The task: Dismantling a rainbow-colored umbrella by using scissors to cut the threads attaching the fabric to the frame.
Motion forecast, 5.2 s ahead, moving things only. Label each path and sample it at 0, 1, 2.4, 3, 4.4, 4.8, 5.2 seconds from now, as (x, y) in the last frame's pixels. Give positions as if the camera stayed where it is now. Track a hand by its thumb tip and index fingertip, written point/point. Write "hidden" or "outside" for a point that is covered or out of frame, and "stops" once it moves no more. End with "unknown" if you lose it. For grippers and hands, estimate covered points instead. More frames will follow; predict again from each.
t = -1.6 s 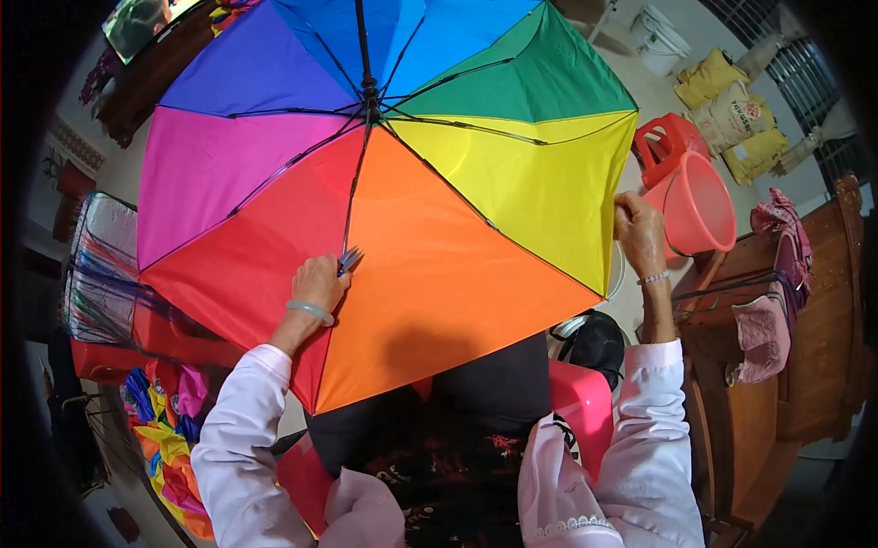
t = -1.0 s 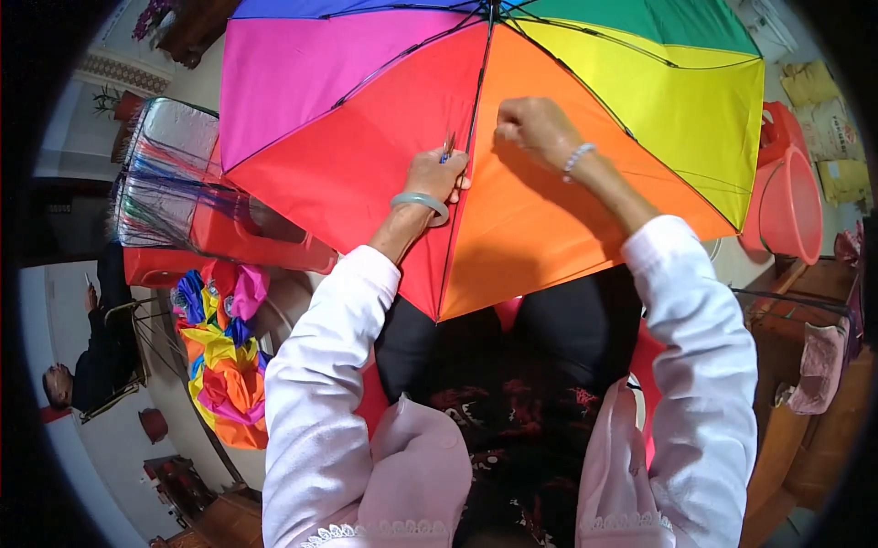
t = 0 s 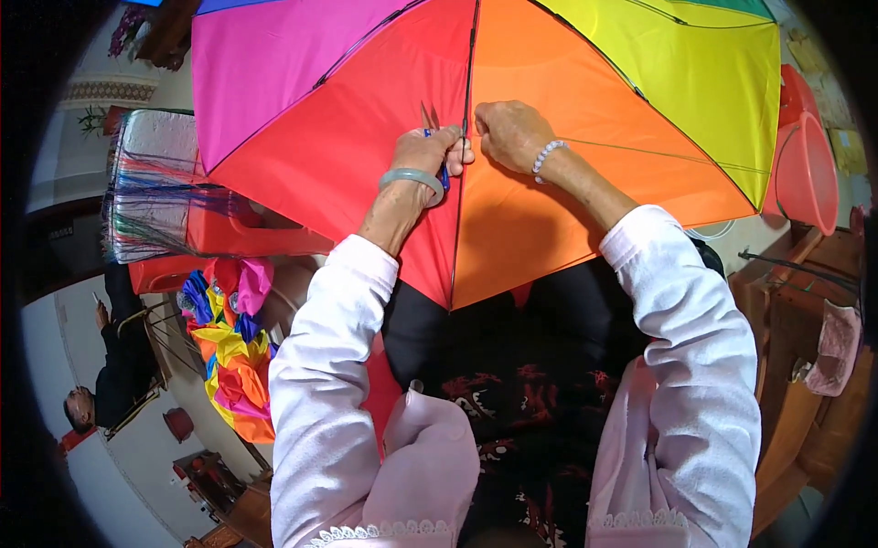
rainbow umbrella: (480, 82) (480, 84) (492, 84) (486, 85) (486, 77) (484, 64) (482, 71)
small blue scissors: (432, 130) (422, 126) (426, 137) (421, 143) (455, 118) (435, 131) (435, 134)
needle with dark thread: (476, 126) (467, 120) (468, 127) (465, 119) (797, 94) (488, 101) (477, 116)
left hand: (456, 127)/(464, 141) (447, 122)/(455, 132) (443, 121)/(456, 133) (436, 125)/(448, 133) (481, 122)/(472, 138) (455, 123)/(464, 130) (458, 124)/(465, 131)
right hand: (488, 133)/(490, 128) (477, 124)/(481, 121) (476, 133)/(477, 129) (473, 121)/(472, 122) (772, 59)/(751, 45) (499, 104)/(501, 104) (489, 123)/(490, 120)

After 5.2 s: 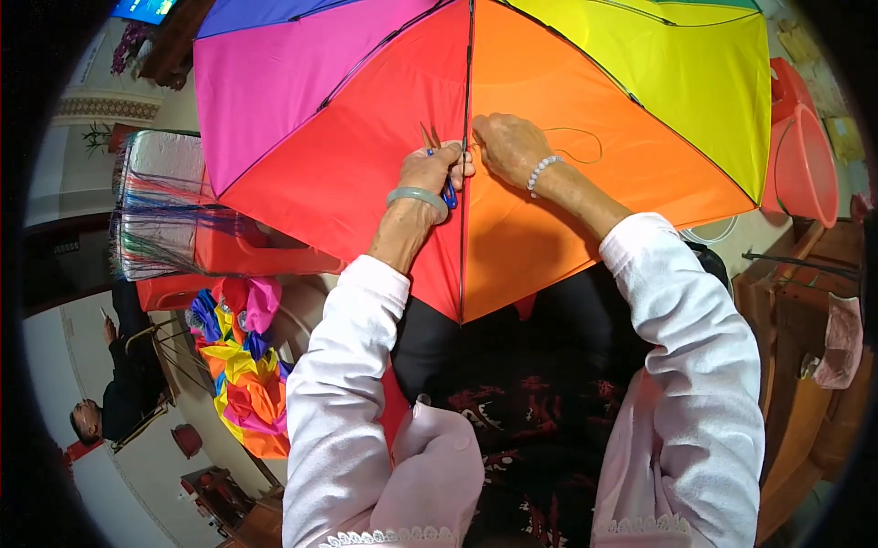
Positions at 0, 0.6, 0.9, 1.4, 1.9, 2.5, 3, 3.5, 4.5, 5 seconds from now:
rainbow umbrella: (477, 89) (475, 91) (476, 93) (473, 96) (480, 98) (479, 92) (478, 91) (478, 85) (487, 66) (485, 62)
small blue scissors: (435, 153) (423, 160) (425, 165) (426, 166) (429, 161) (443, 156) (443, 153) (436, 143) (431, 129) (404, 123)
needle with dark thread: (475, 134) (475, 143) (475, 143) (474, 144) (472, 143) (486, 133) (501, 124) (825, 109) hidden (505, 84)
left hand: (457, 142)/(463, 149) (439, 147)/(445, 152) (437, 145)/(444, 153) (439, 144)/(445, 151) (445, 143)/(451, 152) (461, 141)/(467, 157) (462, 140)/(468, 152) (469, 147)/(456, 150) (452, 137)/(445, 145) (435, 120)/(437, 125)
right hand: (487, 140)/(488, 137) (490, 159)/(491, 140) (489, 169)/(491, 143) (487, 174)/(492, 146) (488, 167)/(490, 146) (486, 124)/(492, 125) (511, 107)/(519, 115) unknown

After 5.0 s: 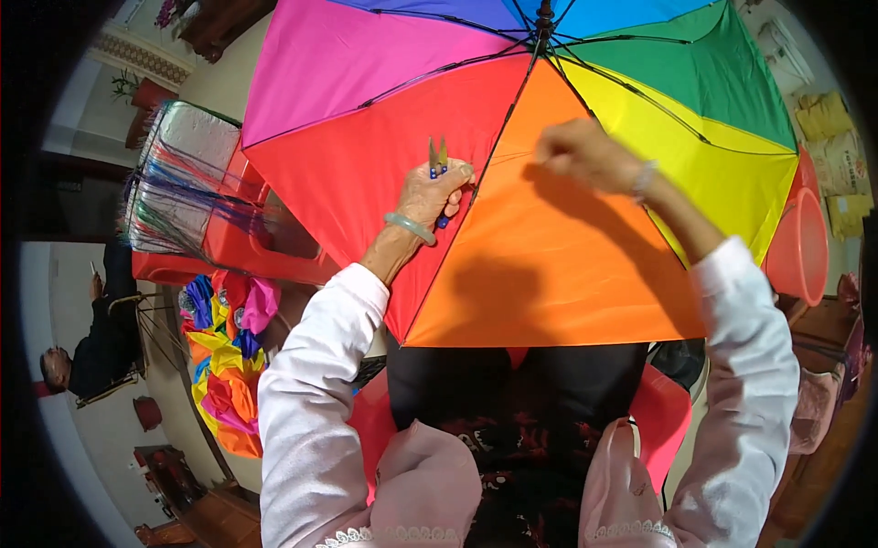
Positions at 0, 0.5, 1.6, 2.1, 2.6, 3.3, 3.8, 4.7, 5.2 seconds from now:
rainbow umbrella: (524, 126) (517, 128) (523, 128) (515, 127) (523, 137) (517, 143) (520, 150) (524, 135) (517, 143)
small blue scissors: (439, 167) (434, 172) (437, 165) (425, 167) (443, 170) (457, 181) (462, 194) (427, 201) (464, 187)
needle with dark thread: (539, 153) (481, 177) (599, 97) (462, 179) (734, 86) (758, 149) (816, 163) (824, 200) (741, 234)
left hand: (468, 171)/(468, 176) (461, 172)/(460, 178) (467, 170)/(464, 172) (449, 165)/(452, 170) (462, 175)/(456, 188) (470, 190)/(463, 187) (459, 205)/(452, 190) (420, 207)/(409, 201) (470, 200)/(466, 215)
right hand: (553, 160)/(554, 158) (495, 163)/(495, 169) (609, 100)/(607, 103) (469, 172)/(472, 180) (757, 80)/(742, 71) (772, 151)/(762, 142) (835, 170)/(828, 160) (839, 204)/(833, 195) (746, 230)/(744, 236)

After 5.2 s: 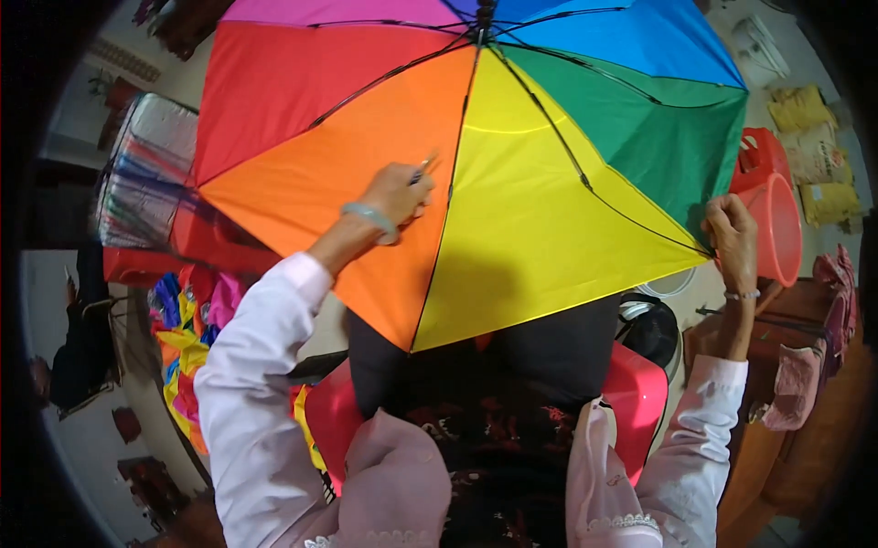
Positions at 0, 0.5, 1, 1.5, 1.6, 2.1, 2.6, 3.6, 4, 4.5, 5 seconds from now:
rainbow umbrella: (473, 123) (473, 127) (464, 135) (460, 144) stops
small blue scissors: (421, 170) (449, 175) (420, 179) (417, 184) (416, 187) (404, 195) (413, 195) (429, 181) (420, 187) (420, 191) (408, 193)
needle with dark thread: (709, 208) (784, 128) (470, 152) (452, 185) (449, 184) (453, 187) (452, 189) (742, 155) (469, 178) (455, 187) (461, 191)
left hand: (428, 182)/(424, 198) (445, 189)/(430, 189) (437, 187)/(437, 198) (438, 187)/(440, 195) (439, 189)/(442, 199) (426, 189)/(432, 197) (429, 186)/(433, 197) (455, 178)/(450, 197) (440, 186)/(443, 196) (445, 188)/(448, 198) (428, 189)/(435, 197)
right hand: (714, 204)/(712, 210) (778, 137)/(773, 119) (476, 162)/(477, 161) (464, 194)/(463, 192) (459, 192)/(460, 192) (465, 191)/(466, 190) (462, 194)/(462, 192) (769, 175)/(773, 174) (481, 180)/(484, 180) (464, 188)/(468, 188) (474, 209)/(478, 194)

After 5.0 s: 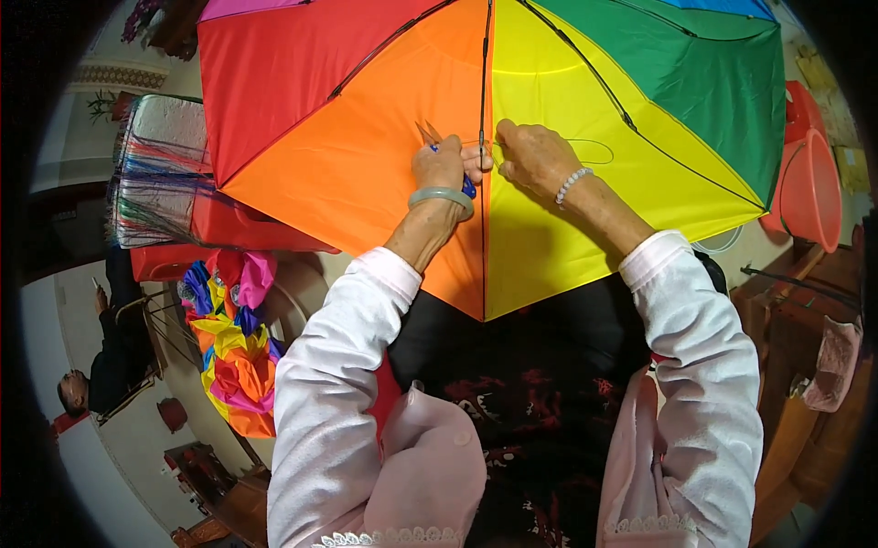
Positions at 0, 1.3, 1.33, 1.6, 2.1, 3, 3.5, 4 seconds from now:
rainbow umbrella: (490, 93) (495, 95) (493, 95) (495, 93) (495, 95) (514, 64) (502, 52) (502, 61)
small blue scissors: (436, 147) (446, 147) (446, 148) (453, 145) (456, 148) (456, 123) (406, 105) (429, 112)
needle with dark thread: (494, 140) (497, 139) (497, 138) (496, 128) (550, 87) hidden (443, 110) (629, 22)
left hand: (457, 140)/(466, 148) (463, 137)/(468, 151) (464, 136)/(469, 151) (470, 136)/(475, 153) (475, 139)/(478, 155) (461, 124)/(454, 119) (432, 99)/(435, 109) (442, 119)/(436, 130)
right hand: (509, 158)/(513, 143) (505, 155)/(512, 144) (506, 148)/(513, 141) (499, 122)/(507, 127) (554, 85)/(557, 88) unknown

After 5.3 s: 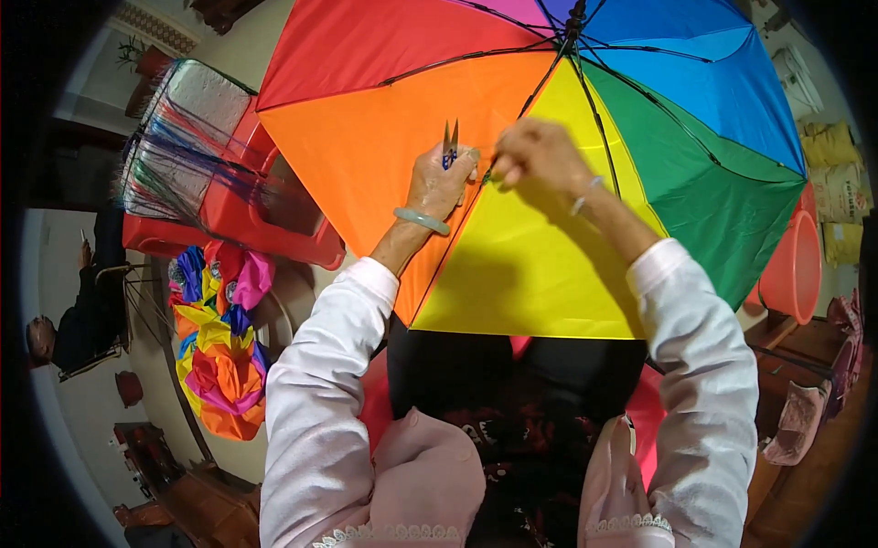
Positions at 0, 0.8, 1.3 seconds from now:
small blue scissors: (450, 153) (478, 169) (477, 190)
needle with dark thread: (494, 158) (801, 155) hidden
left hand: (471, 154)/(470, 164) (490, 176)/(482, 177) (461, 197)/(456, 191)
right hand: (507, 134)/(507, 147) (813, 150)/(799, 129) unknown

